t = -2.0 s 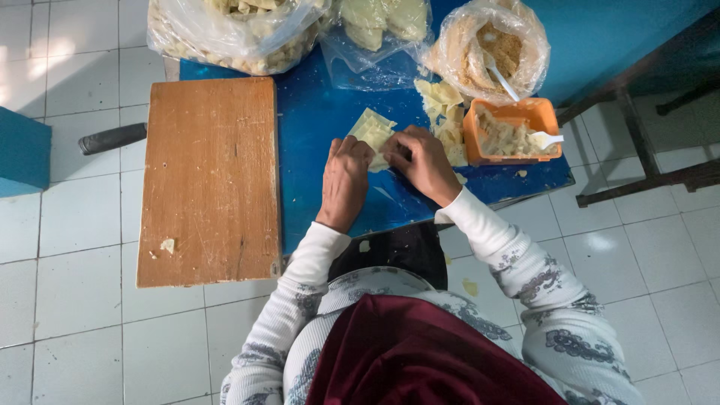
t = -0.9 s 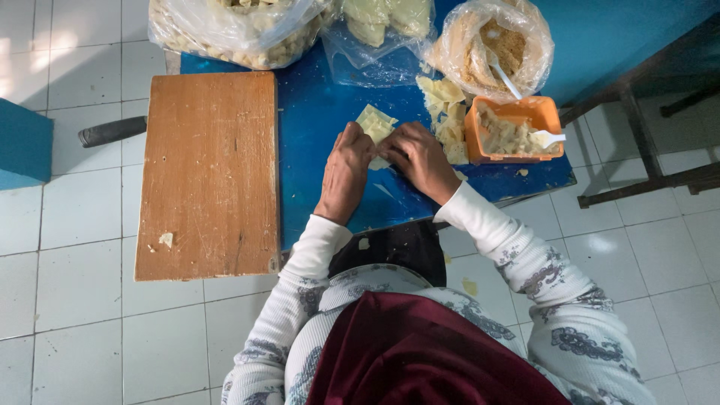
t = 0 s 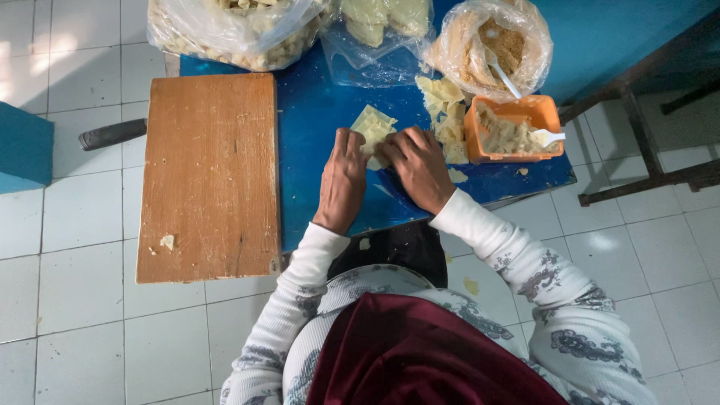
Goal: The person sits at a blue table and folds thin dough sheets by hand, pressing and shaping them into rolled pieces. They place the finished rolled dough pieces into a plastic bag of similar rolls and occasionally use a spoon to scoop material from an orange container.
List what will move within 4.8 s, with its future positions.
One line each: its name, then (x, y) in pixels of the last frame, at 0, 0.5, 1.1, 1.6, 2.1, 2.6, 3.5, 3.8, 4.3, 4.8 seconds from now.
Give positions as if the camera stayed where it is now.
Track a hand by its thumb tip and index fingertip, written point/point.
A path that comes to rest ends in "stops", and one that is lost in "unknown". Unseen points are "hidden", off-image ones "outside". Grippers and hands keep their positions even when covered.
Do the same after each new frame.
white plastic spoon: (503, 77) (503, 77) (503, 77) (503, 77) (503, 77) (503, 77) (498, 75) (507, 67) (504, 79) (486, 92)
thin pale dough sheet: (375, 156) (379, 144) (375, 136) (384, 130) (372, 161) (370, 149) hidden hidden hidden hidden
left hand: (366, 157)/(361, 142) (380, 185)/(377, 154) (388, 186)/(386, 157) (372, 168)/(363, 147) (367, 163)/(370, 158) (352, 163)/(350, 147) (358, 165)/(343, 149) (355, 165)/(346, 156) (354, 165)/(346, 155) (358, 162)/(353, 152)
right hand: (389, 158)/(381, 145) (395, 142)/(375, 118) (380, 136)/(375, 127) (394, 132)/(392, 123) (383, 172)/(374, 159) (379, 153)/(380, 122) (506, 89)/(517, 84) (527, 81)/(530, 78) (527, 87)/(524, 82) (514, 105)/(506, 96)

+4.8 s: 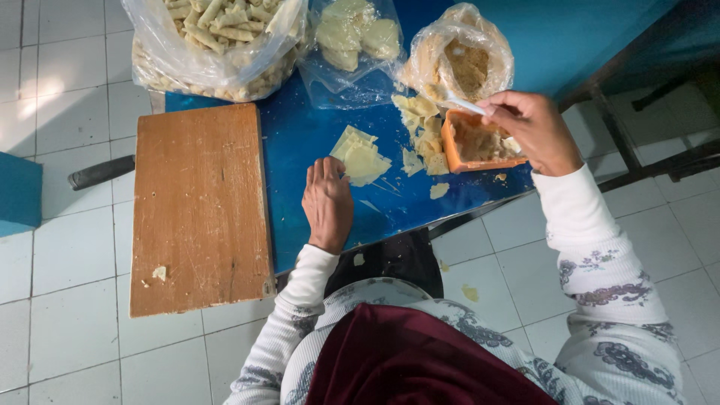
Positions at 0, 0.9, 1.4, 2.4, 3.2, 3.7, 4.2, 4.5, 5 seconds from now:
white plastic spoon: (461, 104) (380, 164) (459, 105) (476, 97) stops
left hand: (346, 179)/(339, 170) (345, 178)/(342, 160) (347, 174)/(339, 157) (361, 179)/(350, 160) (366, 187)/(357, 162) (369, 188)/(357, 162) (368, 188)/(360, 167) (353, 161)/(357, 159) (363, 176)/(358, 167)
right hand: (488, 114)/(480, 106) (413, 161)/(407, 155) (492, 115)/(488, 115) (393, 171)/(384, 159) (407, 183)/(386, 170) (386, 178)/(374, 161) (377, 165)/(371, 149) (375, 160)/(373, 153) (372, 169)/(369, 162)

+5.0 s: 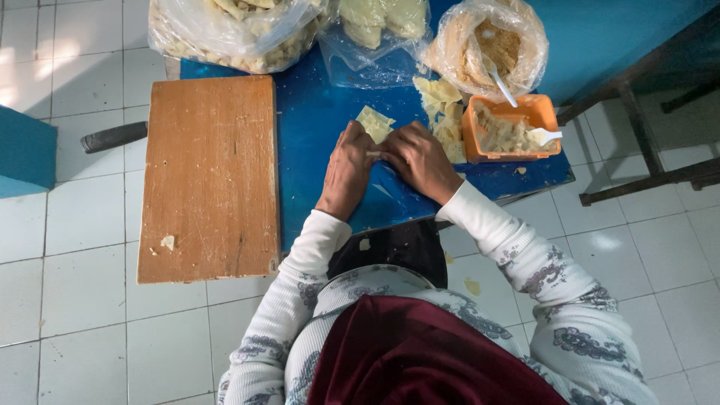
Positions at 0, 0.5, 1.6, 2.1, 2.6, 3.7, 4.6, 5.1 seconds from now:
white plastic spoon: (502, 85) (502, 85) (502, 85) (502, 85) (502, 85) hidden (505, 64) (493, 66)
thin pale dough sheet: (376, 151) (378, 147) (372, 147) (378, 135) (373, 131) hidden hidden hidden
left hand: (375, 160)/(371, 150) (369, 144)/(367, 144) (361, 158)/(361, 141) (377, 175)/(374, 149) (389, 178)/(385, 150) (382, 178)/(382, 153) (375, 180)/(378, 155) (374, 180)/(376, 155)
right hand: (385, 154)/(383, 146) (386, 145)/(385, 139) (389, 153)/(383, 141) (395, 134)/(375, 109) (381, 131)/(375, 124) outside (519, 80)/(518, 72) (507, 74)/(503, 65)

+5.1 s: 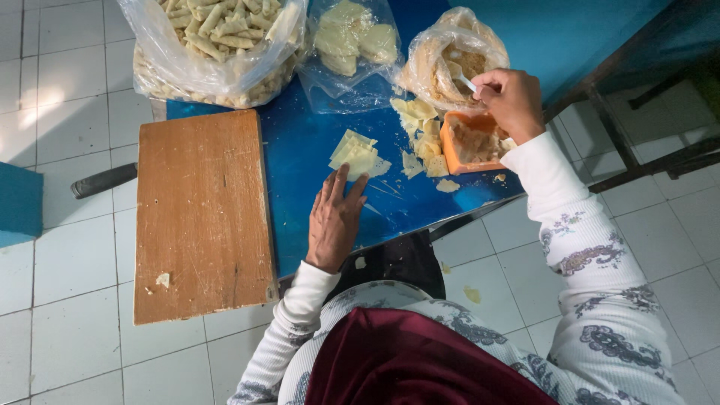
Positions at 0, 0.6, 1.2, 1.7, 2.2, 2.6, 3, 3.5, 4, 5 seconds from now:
white plastic spoon: (466, 81) (478, 78) (382, 158) (377, 162) (375, 161) (452, 101) (461, 97) (474, 91) stops
left hand: (364, 199)/(364, 174) (363, 196)/(363, 173) (345, 176)/(333, 170) (344, 174)/(339, 165) (339, 166)/(336, 162) (346, 166)/(339, 154) (352, 165)/(346, 152) (360, 177)/(351, 157) (365, 182)/(357, 158) (353, 163)/(356, 159)
right hand: (479, 87)/(475, 79) (498, 93)/(492, 83) (405, 155)/(400, 150) (414, 169)/(401, 161) (410, 167)/(400, 160) (477, 108)/(471, 107) (454, 99)/(444, 95) (390, 165)/(393, 158) (388, 172)/(376, 151) (373, 161)/(367, 155)

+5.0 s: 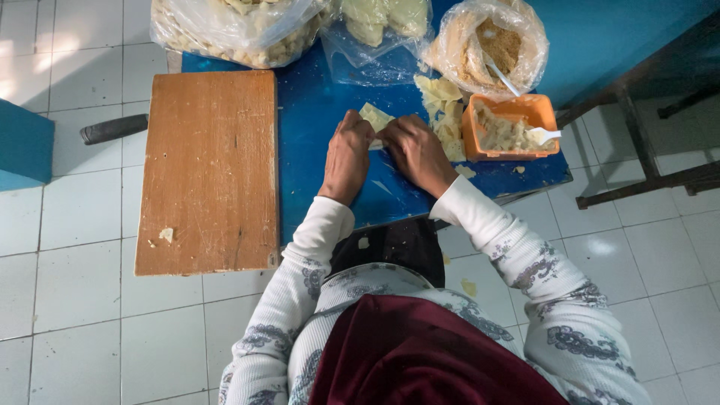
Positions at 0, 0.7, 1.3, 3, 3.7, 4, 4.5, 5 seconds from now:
white plastic spoon: (501, 75) (501, 75) (501, 75) hidden (501, 72) (513, 76) (514, 73) (434, 128)
thin pale dough sheet: hidden hidden hidden (377, 127) (375, 127) (385, 131) (374, 166) (357, 178)
left hand: (366, 141)/(369, 137) (367, 135)/(367, 132) (370, 136)/(367, 133) (356, 133)/(347, 122) (353, 127)/(351, 117) (374, 125)/(369, 102) (364, 162)/(355, 141) (338, 188)/(330, 164)
right hand: (387, 141)/(381, 133) (382, 135)/(383, 128) (391, 142)/(381, 130) outside (509, 85)/(513, 79) (533, 88)/(531, 87) (537, 84)/(532, 80) (473, 140)/(460, 134)

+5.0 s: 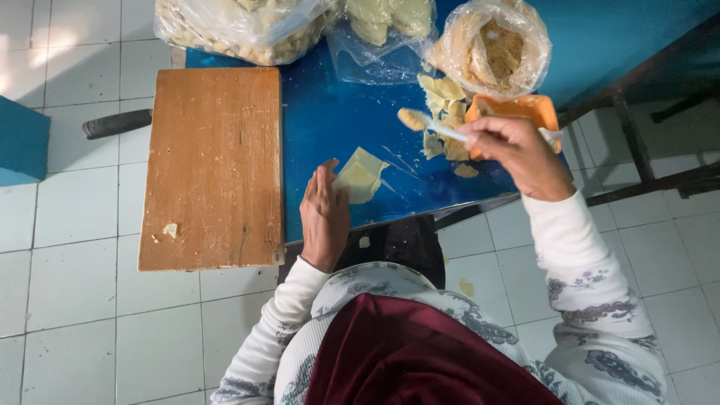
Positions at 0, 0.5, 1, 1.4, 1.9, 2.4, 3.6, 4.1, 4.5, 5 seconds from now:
white plastic spoon: (436, 127) (377, 185) (376, 190) (502, 102) (505, 78) stops
left hand: (341, 186)/(333, 162) (341, 197)/(326, 169) (340, 195)/(331, 170) (344, 194)/(337, 169) (347, 193)/(340, 170) (348, 193)/(341, 169) (346, 193)/(345, 169) (351, 200)/(368, 180) (350, 198)/(369, 179) (360, 208)/(349, 183)
right hand: (475, 140)/(462, 134) (409, 191)/(405, 185) (418, 198)/(407, 191) (529, 126)/(527, 122) (411, 178)/(402, 170) (385, 189)/(384, 180) (384, 187)/(376, 181) (390, 189)/(380, 176) (386, 189)/(377, 180) (375, 199)/(373, 190)

